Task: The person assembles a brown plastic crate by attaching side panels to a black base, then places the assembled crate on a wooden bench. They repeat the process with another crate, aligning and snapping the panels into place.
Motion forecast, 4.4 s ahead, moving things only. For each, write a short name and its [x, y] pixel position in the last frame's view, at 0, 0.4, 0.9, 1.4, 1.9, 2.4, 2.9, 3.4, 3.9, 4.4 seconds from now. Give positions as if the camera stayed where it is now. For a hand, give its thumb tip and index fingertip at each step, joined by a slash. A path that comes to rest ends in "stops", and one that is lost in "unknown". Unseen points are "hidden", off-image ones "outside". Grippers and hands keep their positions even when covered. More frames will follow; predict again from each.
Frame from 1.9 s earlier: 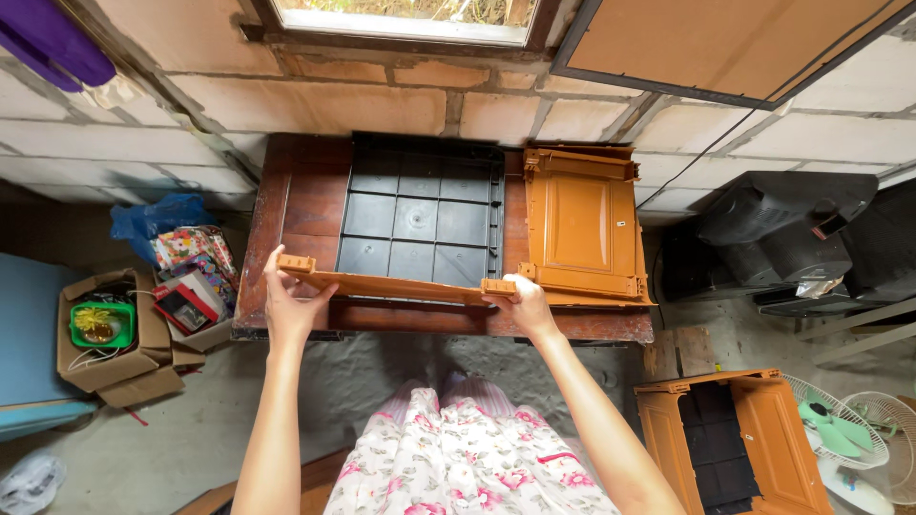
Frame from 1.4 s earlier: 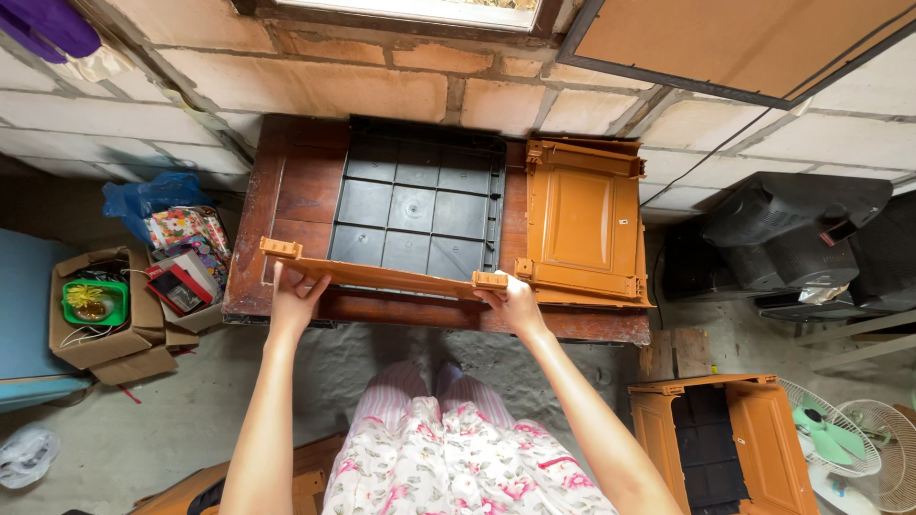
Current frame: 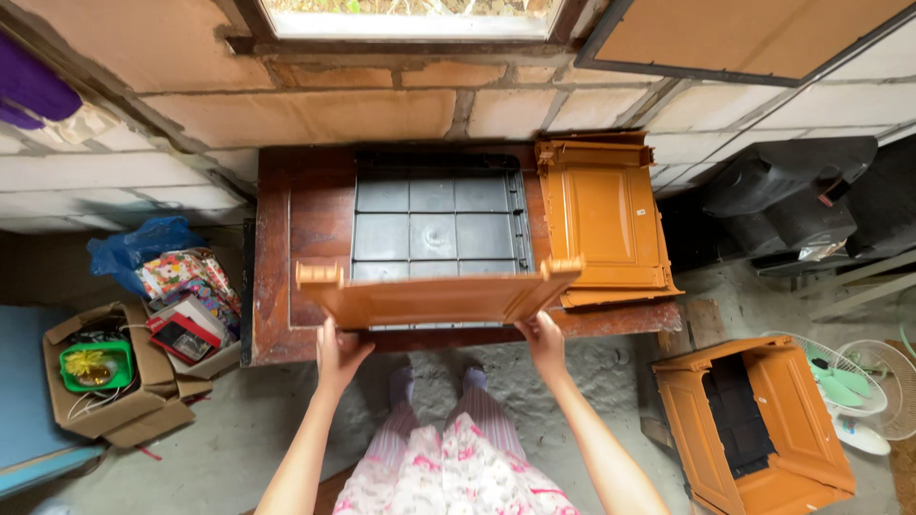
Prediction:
brown plastic side panel: [441, 299] [440, 229] [436, 177] [437, 166] [430, 155] [433, 159] [439, 157] [439, 172] [441, 178] [438, 157]
black plastic crate base: [434, 235] [439, 318] [436, 302] [437, 287] [427, 280] [433, 284] [435, 278] [426, 296] [428, 299] [415, 281]
left hand: [371, 345]/[339, 311] [361, 343]/[326, 308] [337, 332]/[308, 291] [294, 293]/[290, 266] [225, 274]/[277, 242] [235, 277]/[280, 255] [245, 274]/[259, 245] [575, 294]/[545, 233] [558, 269]/[531, 228] [532, 246]/[521, 226]
right hand: [517, 321]/[524, 316] [543, 296]/[560, 290] [565, 269]/[583, 268] [572, 256]/[599, 254] [606, 239]/[580, 251] [623, 239]/[582, 254] [613, 237]/[586, 251] [604, 234]/[586, 246] [612, 223]/[582, 250] [608, 215]/[572, 250]

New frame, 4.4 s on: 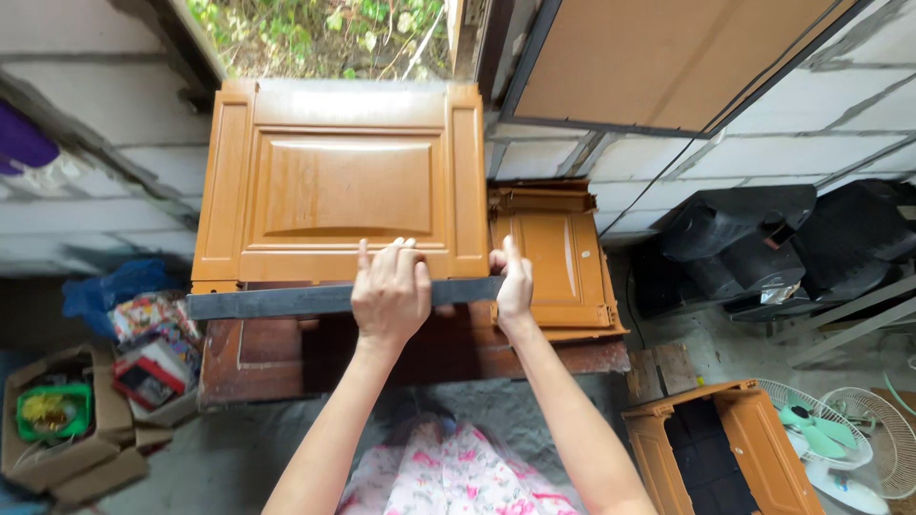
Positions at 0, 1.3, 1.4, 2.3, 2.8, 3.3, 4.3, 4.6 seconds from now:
brown plastic side panel: [348, 186] [361, 173] [370, 171] [358, 170] [355, 178] [377, 188] [377, 192] [367, 188]
black plastic crate base: [341, 299] [393, 285] [400, 283] [359, 292] [406, 288] [421, 293] [417, 302] [406, 297]
left hand: [426, 261]/[418, 244] [295, 256]/[283, 228] [287, 262]/[278, 232] [290, 282]/[291, 255] [203, 275]/[225, 241] [222, 275]/[271, 242] [261, 301]/[293, 283] [247, 300]/[284, 286]
right hand: [513, 239]/[484, 271] [527, 216]/[513, 229] [538, 209]/[526, 224] [362, 246]/[371, 221] [321, 244]/[344, 238] [327, 261]/[350, 251] [305, 289]/[323, 252] [281, 294]/[299, 257]

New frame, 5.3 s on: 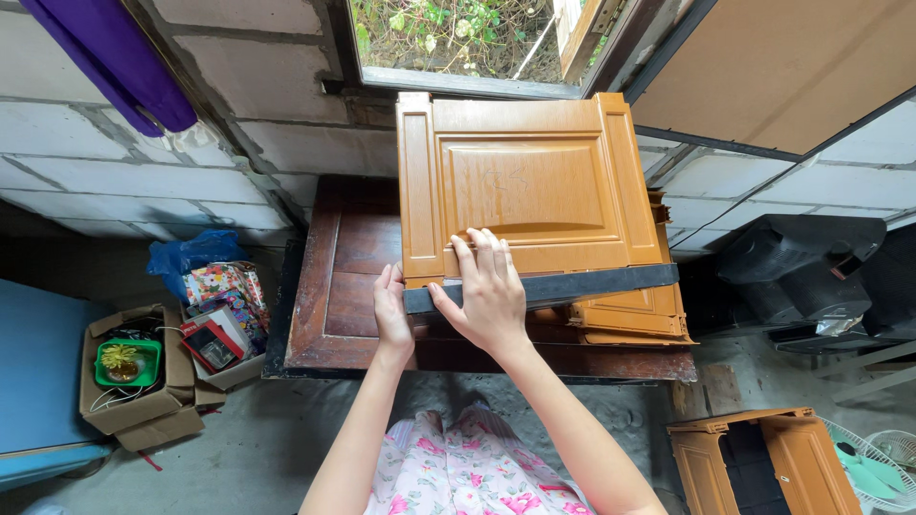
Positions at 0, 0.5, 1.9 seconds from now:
brown plastic side panel: [527, 186] [523, 188] [526, 209]
black plastic crate base: [541, 289] [546, 290] [370, 294]
left hand: [384, 270]/[415, 258] [397, 295]/[426, 279] [512, 318]/[511, 275]
right hand: [431, 285]/[459, 237] [461, 275]/[505, 226] [510, 315]/[528, 263]

